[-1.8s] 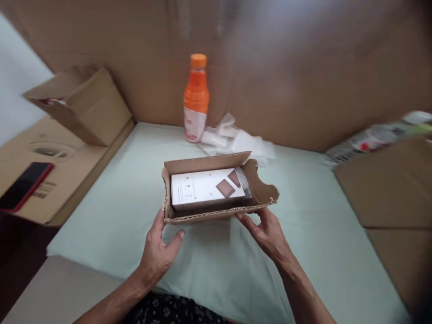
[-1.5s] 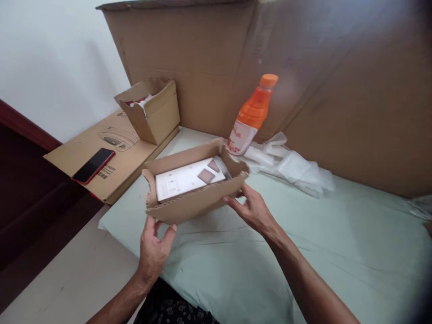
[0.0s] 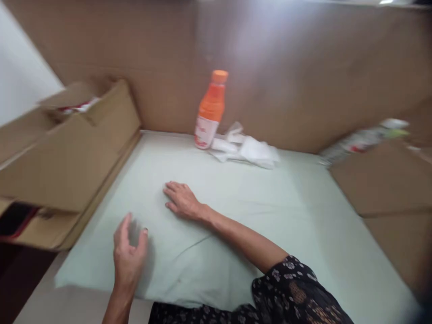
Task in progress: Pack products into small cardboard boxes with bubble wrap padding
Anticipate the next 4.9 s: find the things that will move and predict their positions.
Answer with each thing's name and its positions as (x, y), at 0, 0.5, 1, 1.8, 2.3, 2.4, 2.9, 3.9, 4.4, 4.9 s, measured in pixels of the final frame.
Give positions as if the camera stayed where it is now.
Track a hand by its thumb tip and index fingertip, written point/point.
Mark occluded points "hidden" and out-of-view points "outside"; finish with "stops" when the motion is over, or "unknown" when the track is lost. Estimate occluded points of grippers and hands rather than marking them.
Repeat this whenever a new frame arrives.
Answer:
cardboard box with red snack packets: (405, 257) (405, 257) (336, 229) (257, 199) (229, 174) (228, 174) (236, 172) (216, 181) (206, 185) (215, 183)
bubble wrap strip: hidden hidden hidden hidden hidden hidden (320, 185) (292, 215) stops
bubble wrap strip: hidden hidden hidden hidden hidden hidden hidden (259, 153) (257, 154) (280, 241)
left hand: (142, 230)/(127, 215) (243, 271)/(257, 264) (247, 262)/(256, 250) (231, 224)/(219, 212) (219, 197)/(207, 189) stops
right hand: (165, 205)/(160, 191) (354, 228)/(351, 215) unknown

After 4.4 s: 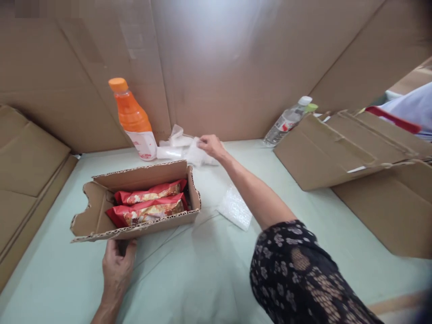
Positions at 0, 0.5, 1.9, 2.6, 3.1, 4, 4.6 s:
cardboard box with red snack packets: (140, 203) (141, 201) (175, 160) (176, 160) (177, 153) stops
bubble wrap strip: (236, 209) (236, 209) (280, 184) (219, 224) (218, 223) (178, 259) (199, 248)
bubble wrap strip: (197, 153) (210, 249) (205, 240) (179, 253) (179, 253) (179, 253) (171, 230)
left hand: (134, 239)/(126, 235) (132, 241)/(119, 232) (202, 246)/(201, 243) (158, 192)/(144, 174) (165, 238)/(167, 223) (152, 284)/(152, 243) (151, 262)/(147, 238)
right hand: (201, 144)/(200, 141) (207, 223)/(203, 211) (280, 205)/(280, 199) (203, 181)/(206, 168) (221, 214)/(221, 197) (208, 227)/(204, 229) (213, 214)/(215, 214)

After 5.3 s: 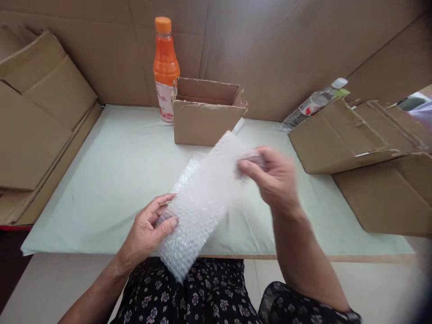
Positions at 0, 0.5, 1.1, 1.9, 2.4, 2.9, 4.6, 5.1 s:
cardboard box with red snack packets: (206, 112) (206, 112) (206, 112) (206, 112) (206, 112) (206, 112) (201, 149) (197, 153)
bubble wrap strip: (205, 202) (188, 193) (196, 181) (196, 179) (196, 191) (193, 200) hidden (188, 166)
bubble wrap strip: (189, 176) (186, 198) (196, 182) (196, 181) (196, 193) (193, 202) hidden (188, 166)
left hand: (180, 217)/(180, 200) (166, 216)/(166, 202) (181, 199)/(185, 190) (178, 199)/(184, 199) (182, 210)/(191, 200) (181, 214)/(190, 202) (179, 162)/(190, 160) (180, 172)/(189, 169)
right hand: (234, 162)/(237, 164) (204, 211)/(196, 197) (200, 202)/(202, 189) (196, 214)/(192, 202) (206, 216)/(202, 209) (199, 215)/(193, 207) unknown

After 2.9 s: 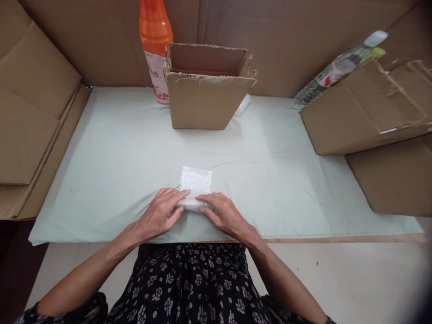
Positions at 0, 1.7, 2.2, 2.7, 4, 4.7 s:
cardboard box with red snack packets: (206, 88) (201, 131) (196, 136) (196, 132) (71, 74) (105, 76)
bubble wrap strip: (195, 188) hidden (187, 152) (196, 146) hidden hidden
bubble wrap strip: (195, 190) hidden (188, 152) (196, 146) hidden hidden
left hand: (183, 202)/(191, 190) (177, 148)/(189, 145) (178, 160)/(188, 156) (156, 171)/(143, 149) (114, 126)/(88, 113) (136, 144)/(126, 130)

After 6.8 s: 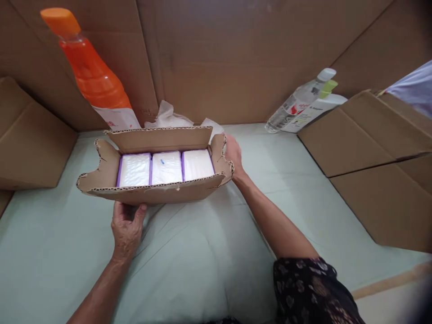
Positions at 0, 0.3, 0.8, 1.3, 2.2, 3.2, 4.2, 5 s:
bubble wrap strip: hidden (254, 138) (232, 241) (219, 235) (218, 234) (205, 251) (198, 259) (172, 249)
left hand: (146, 202)/(135, 198) (144, 202)/(134, 198) (214, 280)/(202, 243) (197, 267)/(195, 241) (154, 239)/(140, 217) (142, 267)/(158, 258) (164, 290)/(170, 272) (150, 255)/(155, 244)

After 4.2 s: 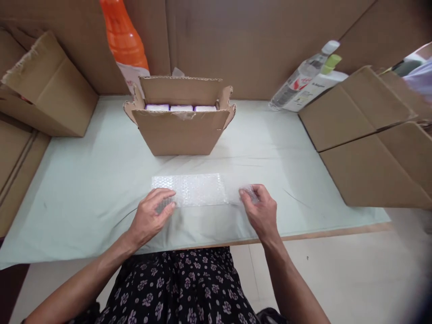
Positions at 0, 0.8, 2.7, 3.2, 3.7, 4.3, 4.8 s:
cardboard box with purple tissue packs: (181, 119) (181, 119) (181, 119) (201, 118) (42, 170) (46, 161) (46, 161)
bubble wrap strip: (199, 191) (178, 189) (181, 108) (190, 109) (3, 158) hidden hidden
left hand: (174, 204)/(178, 196) (162, 188)/(166, 183) (151, 85)/(157, 90) (169, 152)/(154, 127) (68, 212)/(10, 212) (87, 202)/(54, 193) (196, 210)/(207, 201)
right hand: (236, 190)/(238, 191) (191, 192)/(188, 188) (219, 88)/(212, 92) (214, 132)/(220, 126) (83, 153)/(83, 129) (87, 196)/(81, 194) (284, 155)/(284, 146)

